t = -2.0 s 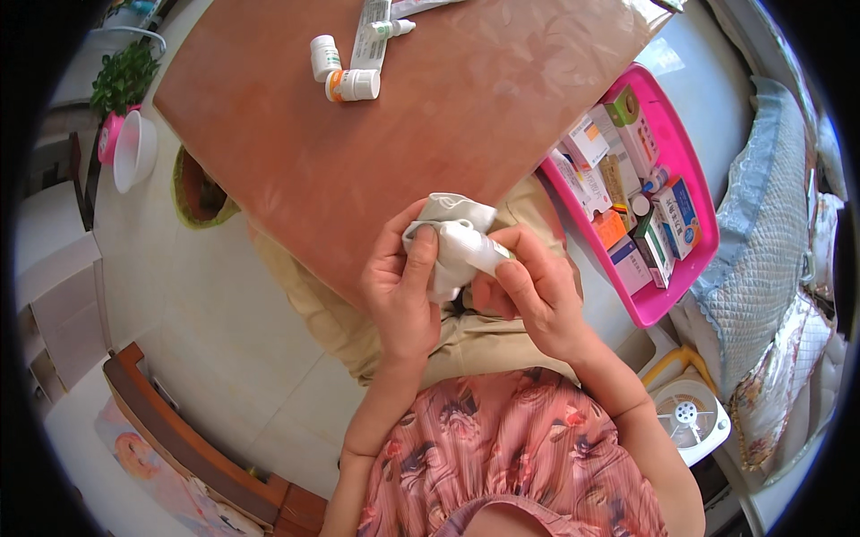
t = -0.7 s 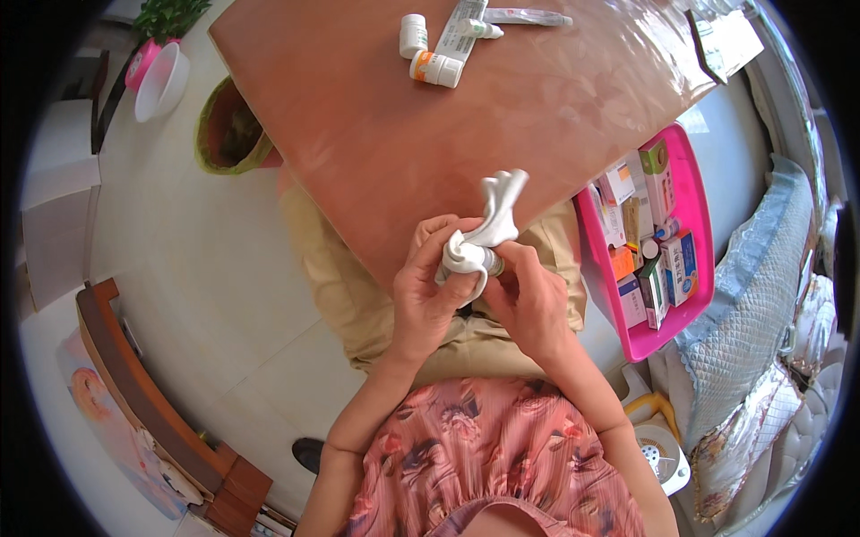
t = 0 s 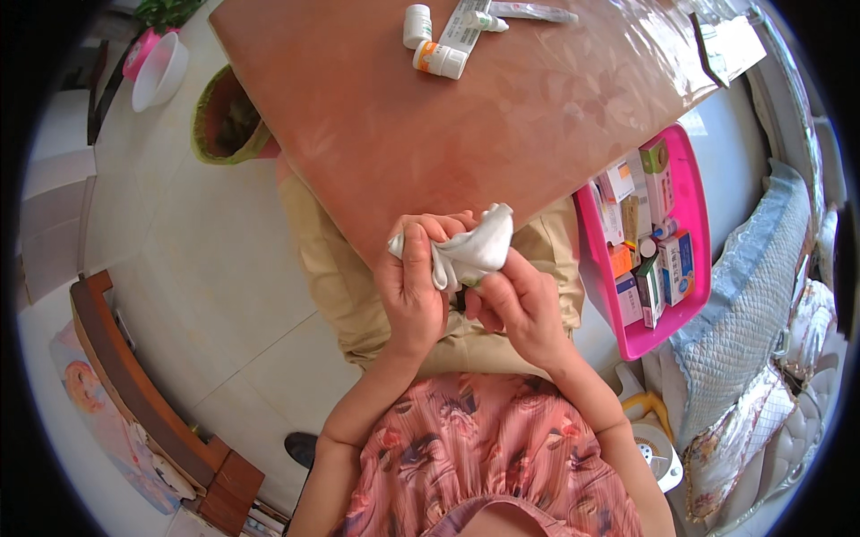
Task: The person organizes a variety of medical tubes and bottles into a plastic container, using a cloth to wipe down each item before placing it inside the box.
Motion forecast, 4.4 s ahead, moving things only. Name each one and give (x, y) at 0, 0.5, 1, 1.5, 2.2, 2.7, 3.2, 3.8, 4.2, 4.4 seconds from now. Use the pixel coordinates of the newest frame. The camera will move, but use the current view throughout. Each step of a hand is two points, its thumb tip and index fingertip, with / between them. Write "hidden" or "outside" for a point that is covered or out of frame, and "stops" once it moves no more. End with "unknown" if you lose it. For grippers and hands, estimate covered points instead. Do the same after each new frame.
white cloth: (468, 247) (500, 260) (492, 274) (494, 256) (504, 248) (490, 231) (513, 255) (505, 240) (524, 251) (541, 250)
white spray bottle with green label: (473, 277) (488, 275) (505, 274) (520, 263) (510, 273) (510, 268) (533, 278) (529, 260) (545, 270) (554, 261)
left hand: (405, 228)/(442, 240) (493, 275)/(490, 239) (473, 247)/(486, 247) (509, 246)/(502, 238) (495, 234)/(513, 233) (462, 207)/(485, 218) (497, 240)/(525, 260) (515, 242)/(514, 239) (530, 259)/(523, 249) (541, 281)/(543, 243)
right hand: (481, 271)/(474, 265) (482, 280)/(467, 264) (529, 276)/(527, 249) (518, 270)/(528, 250) (538, 277)/(547, 260) (538, 280)/(546, 259) (548, 285)/(544, 268) (536, 279)/(548, 255) (549, 271)/(558, 248) (551, 262)/(558, 246)

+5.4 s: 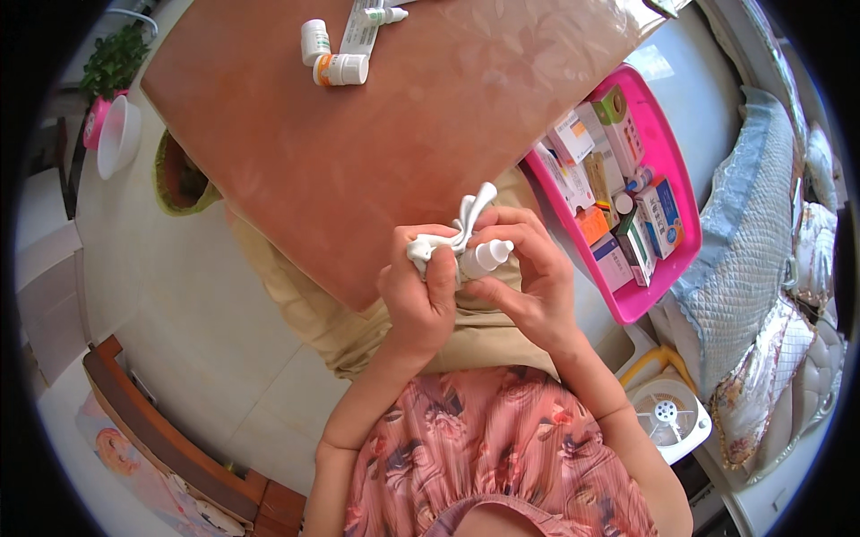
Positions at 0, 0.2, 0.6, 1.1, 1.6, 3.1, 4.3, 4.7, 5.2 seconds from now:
white cloth: (447, 235) (434, 230) (463, 221) (460, 228) (474, 242) (570, 213) (346, 207) (380, 205) (387, 181)
white spray bottle with green label: (482, 259) (519, 232) (466, 246) (467, 267) (482, 268) (613, 199) hidden (620, 202) (620, 202)
flattened ointment tube with green and pink print: outside outside outside outside outside outside (455, 84) (427, 194) (430, 199)
left hand: (445, 240)/(444, 234) (386, 226)/(421, 212) (465, 266)/(450, 207) (455, 279)/(451, 234) (475, 289)/(465, 241) (569, 210)/(562, 205) (311, 194)/(331, 183) (380, 215)/(358, 179) (405, 219)/(417, 188)
right hand: (471, 278)/(479, 223) (492, 256)/(505, 212) (477, 261)/(490, 236) (467, 284)/(474, 248) (491, 263)/(468, 264) (617, 213)/(622, 207) (509, 120)/(504, 95) (469, 224)/(478, 189) (469, 223)/(470, 194)

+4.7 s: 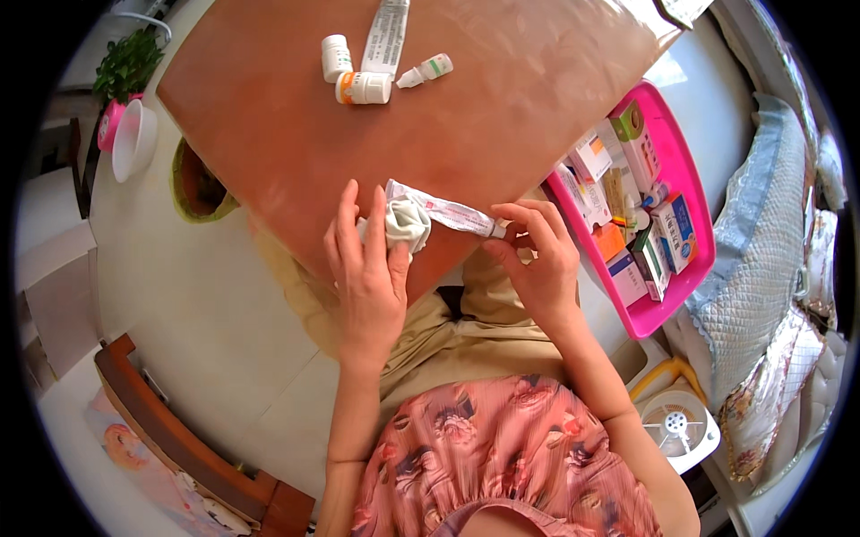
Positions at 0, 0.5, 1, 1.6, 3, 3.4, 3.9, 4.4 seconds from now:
white cloth: (403, 224) (410, 200) (375, 193) (372, 191) (392, 204) (419, 235) (477, 261) (446, 237)
flattened ointment tube with green and pink print: (449, 212) (452, 217) (442, 213) (439, 212) (442, 212) (447, 236) (418, 232) (423, 219)
left hand: (403, 234)/(382, 198) (428, 238)/(440, 208) (395, 219)/(399, 188) (386, 222)/(394, 182) (381, 231)/(404, 190) (411, 248)/(421, 213) (452, 275)/(479, 239) (424, 249)/(457, 215)
right hand: (490, 242)/(500, 208) (490, 241)/(492, 213) (486, 242)/(493, 217) (484, 241)/(492, 216) (486, 240)/(493, 218) (476, 258)/(489, 242) (474, 258)/(482, 234) (479, 253)/(485, 230)

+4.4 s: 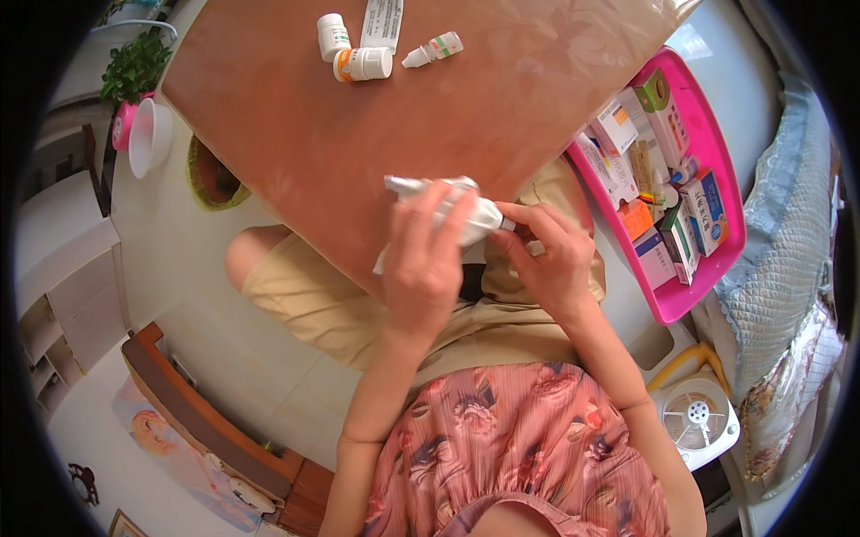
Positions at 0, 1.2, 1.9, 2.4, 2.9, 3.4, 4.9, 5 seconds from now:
white cloth: (460, 215) (394, 194) (422, 181) (441, 206) (394, 194) (470, 209) (422, 210) (424, 208)
flattened ointment tube with green and pink print: (437, 196) (454, 192) (474, 199) (449, 190) (457, 200) (427, 190) (471, 208) (474, 206)
left hand: (438, 227)/(471, 192) (401, 210)/(396, 173) (443, 209)/(459, 178) (444, 236)/(470, 206) (407, 221)/(413, 181) (480, 234)/(491, 200) (423, 234)/(435, 198) (430, 233)/(450, 193)

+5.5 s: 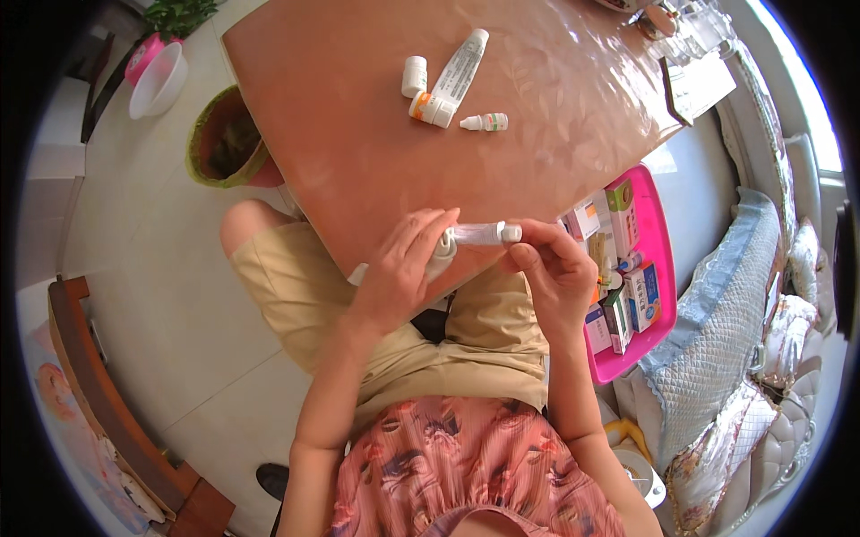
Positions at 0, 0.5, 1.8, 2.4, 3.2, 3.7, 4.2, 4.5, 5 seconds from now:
white cloth: (431, 251) (436, 258) (479, 271) (497, 304) (525, 283) (550, 283) (557, 298) (556, 290) (500, 252)
flattened ointment tube with green and pink print: (476, 234) (521, 243) (485, 251) (518, 277) (586, 300) (637, 319) (583, 318) (577, 314) hidden
left hand: (432, 252)/(455, 213) (451, 254)/(439, 234) (498, 273)/(500, 264) (509, 308)/(508, 306) (540, 282)/(526, 275) (564, 289)/(555, 282) (568, 307)/(559, 299) (569, 299)/(561, 291) (515, 257)/(507, 253)
right hand: (509, 245)/(509, 229) (516, 255)/(496, 246) (494, 287)/(480, 269) (532, 265)/(511, 267) (625, 297)/(613, 285) (655, 321)/(655, 314) (584, 323)/(588, 311) (582, 319)/(583, 311) (555, 234)/(555, 220)

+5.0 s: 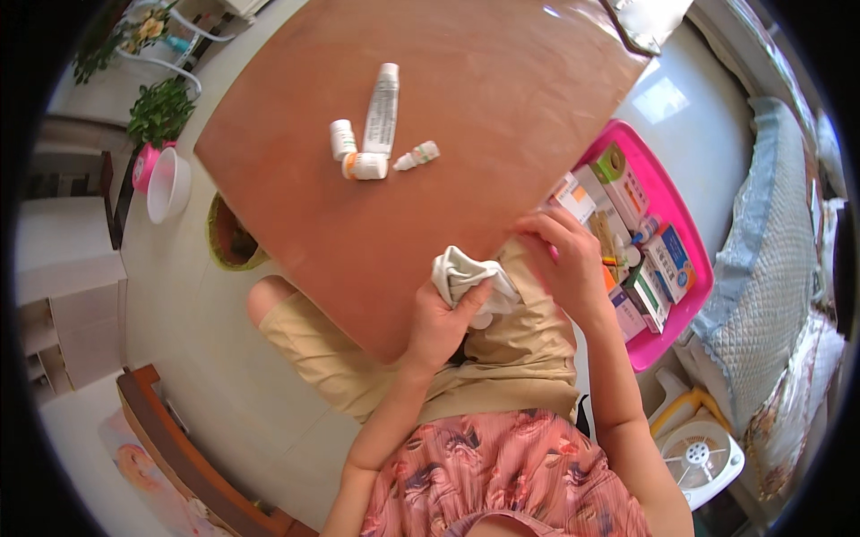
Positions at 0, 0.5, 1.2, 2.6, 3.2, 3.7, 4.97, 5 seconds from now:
white cloth: (472, 278) (386, 276) (442, 307) (430, 320) (431, 327) (437, 331) (452, 336) (453, 336)
small eye drop bottle with white cap: (418, 156) (433, 173) (454, 307) (454, 324) (445, 316) (441, 316) (468, 321) (469, 322)
left hand: (487, 279)/(482, 275) (389, 264)/(396, 253) (430, 325)/(441, 281) (420, 320)/(448, 308) (444, 331)/(456, 306) (450, 328)/(458, 310) (472, 331)/(466, 311) (474, 333)/(467, 312)
right hand: (530, 239)/(524, 226) (457, 185)/(445, 162) (466, 311)/(467, 298) (462, 326)/(462, 341) (459, 332)/(464, 312) (472, 315)/(480, 320) (487, 328)/(487, 316) (488, 328)/(488, 316)

